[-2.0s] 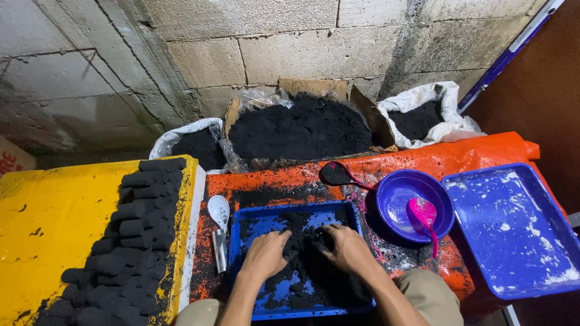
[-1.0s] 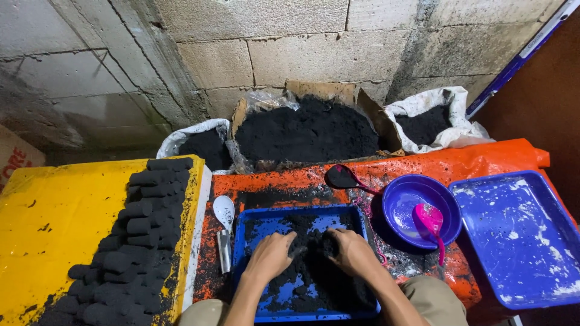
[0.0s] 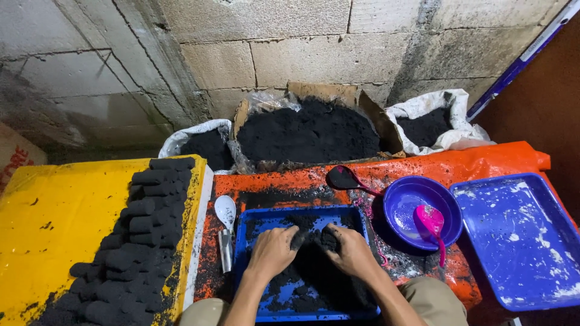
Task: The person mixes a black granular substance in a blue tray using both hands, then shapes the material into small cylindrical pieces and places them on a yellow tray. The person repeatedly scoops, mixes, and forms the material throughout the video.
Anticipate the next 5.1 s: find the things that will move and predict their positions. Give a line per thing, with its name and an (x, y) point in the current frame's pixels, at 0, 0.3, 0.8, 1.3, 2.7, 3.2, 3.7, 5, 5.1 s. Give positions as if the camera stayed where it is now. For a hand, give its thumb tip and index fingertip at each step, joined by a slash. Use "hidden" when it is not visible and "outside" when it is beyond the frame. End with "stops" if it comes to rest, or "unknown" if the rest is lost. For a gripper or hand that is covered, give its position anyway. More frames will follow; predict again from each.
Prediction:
left hand: (303, 238)/(297, 241) (282, 251)/(293, 226) (283, 254)/(298, 232) (279, 253)/(298, 235) (282, 252)/(297, 231) (296, 250)/(298, 238) (349, 299)/(328, 241) (276, 275)/(285, 254) (282, 272)/(287, 252)
right hand: (325, 250)/(327, 223) (325, 249)/(322, 227) (327, 250)/(319, 234) (325, 257)/(322, 234) (327, 232)/(337, 246) (335, 244)/(331, 229) (335, 239)/(338, 222) (320, 290)/(320, 243) (312, 300)/(310, 246)

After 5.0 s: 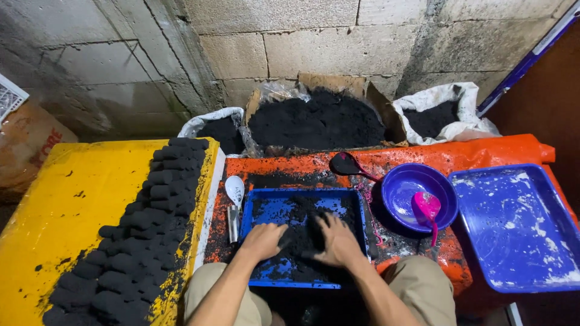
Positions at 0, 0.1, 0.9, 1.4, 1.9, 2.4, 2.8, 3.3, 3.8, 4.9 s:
left hand: (276, 247)/(285, 230) (281, 244)/(288, 228) (264, 228)/(268, 202) (266, 227)/(271, 207) (273, 234)/(282, 215) (284, 228)/(293, 213) (292, 226)/(293, 228) (284, 231)/(296, 213) (287, 231)/(298, 214) (282, 228)/(292, 209)
right hand: (314, 260)/(317, 219) (306, 267)/(307, 220) (281, 272)/(275, 234) (311, 258)/(309, 228) (311, 240)/(310, 229) (312, 223)/(315, 214) (320, 225)/(317, 211) (316, 222)/(318, 202) (318, 224)/(317, 216) (328, 215)/(327, 210)

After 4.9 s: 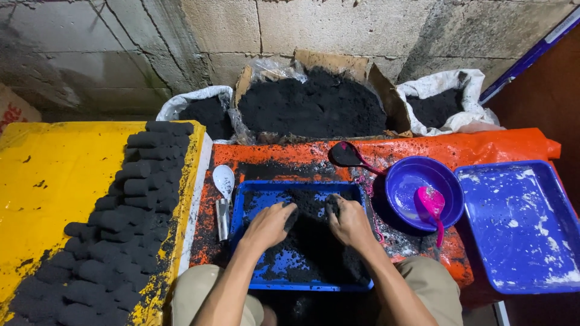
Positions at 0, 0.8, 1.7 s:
black granular mixture: (313, 232) (310, 230) (300, 231)
left hand: (280, 230)/(292, 207) (284, 223)/(285, 211) (278, 210)/(269, 216)
right hand: (331, 214)/(330, 207) (323, 213)/(323, 204) (281, 248)/(280, 225)

